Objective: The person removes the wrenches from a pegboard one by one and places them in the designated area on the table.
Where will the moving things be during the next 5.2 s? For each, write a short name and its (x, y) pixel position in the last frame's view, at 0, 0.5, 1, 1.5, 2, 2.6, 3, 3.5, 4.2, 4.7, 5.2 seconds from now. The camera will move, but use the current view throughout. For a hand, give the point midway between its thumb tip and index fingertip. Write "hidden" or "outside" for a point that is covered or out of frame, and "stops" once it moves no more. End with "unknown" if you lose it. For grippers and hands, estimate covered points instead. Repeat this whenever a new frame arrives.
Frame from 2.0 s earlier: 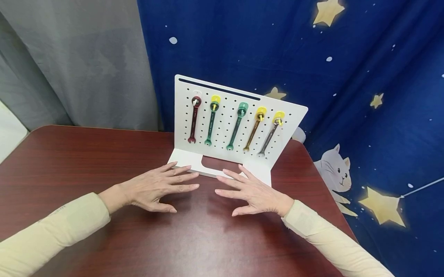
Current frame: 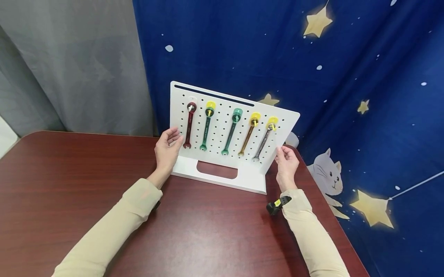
red wrench: (189, 125) (190, 125) (190, 125) (190, 126) (189, 127) (188, 133) (186, 137) (185, 141) (169, 141) (148, 155) (140, 163)
left hand: (176, 132) (183, 128) (185, 127) (185, 127) (184, 129) (183, 135) (182, 138) (181, 140) (165, 141) (144, 153) (136, 159)

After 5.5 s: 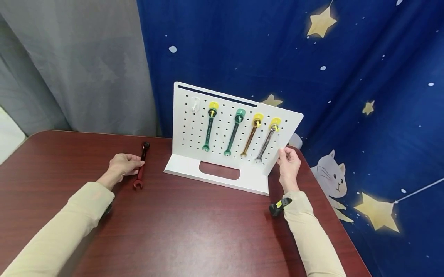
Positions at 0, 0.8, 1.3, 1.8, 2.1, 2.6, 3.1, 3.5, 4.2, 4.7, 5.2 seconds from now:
green wrench: (209, 129) (209, 129) (209, 129) (209, 129) (209, 129) (209, 129) (210, 130) (209, 131) (211, 132) (210, 135) (209, 138)
left hand: (138, 162) (137, 164) (140, 154) (181, 141) (191, 138) (200, 134) (204, 134) (204, 134) (206, 136) (206, 139) (205, 143)

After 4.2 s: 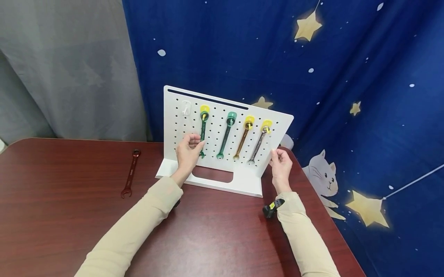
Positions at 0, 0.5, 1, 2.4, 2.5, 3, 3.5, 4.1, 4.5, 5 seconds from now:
green wrench: (203, 135) (202, 139) (201, 141) (200, 145) (200, 145) (200, 146) (193, 144) (148, 149) (127, 158) (119, 169)
left hand: (197, 140) (198, 143) (198, 146) (196, 150) (196, 151) (195, 150) (188, 148) (144, 153) (122, 160) (116, 168)

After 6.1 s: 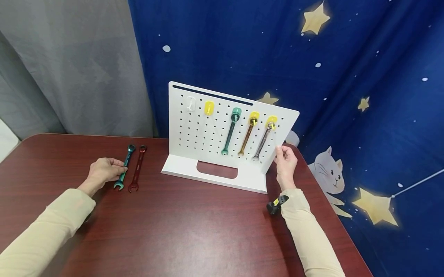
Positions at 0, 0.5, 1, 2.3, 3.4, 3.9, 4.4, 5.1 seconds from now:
left hand: (121, 168) (120, 169) (121, 161) (208, 146) (224, 141) stops

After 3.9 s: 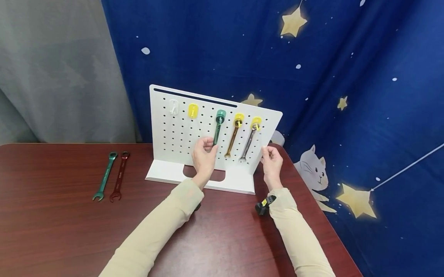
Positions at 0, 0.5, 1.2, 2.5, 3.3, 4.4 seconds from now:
green wrench: (216, 138) (216, 137) (217, 140) (216, 149) (216, 150) (159, 167)
left hand: (211, 143) (211, 143) (212, 144) (211, 155) (211, 156) (153, 172)

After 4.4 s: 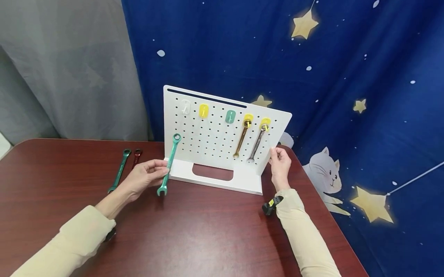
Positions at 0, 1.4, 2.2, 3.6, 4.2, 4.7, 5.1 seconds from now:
green wrench: (170, 164) (111, 169) (109, 171) stops
left hand: (164, 169) (106, 171) (104, 173) (103, 166) (151, 156) (182, 155) (202, 154)

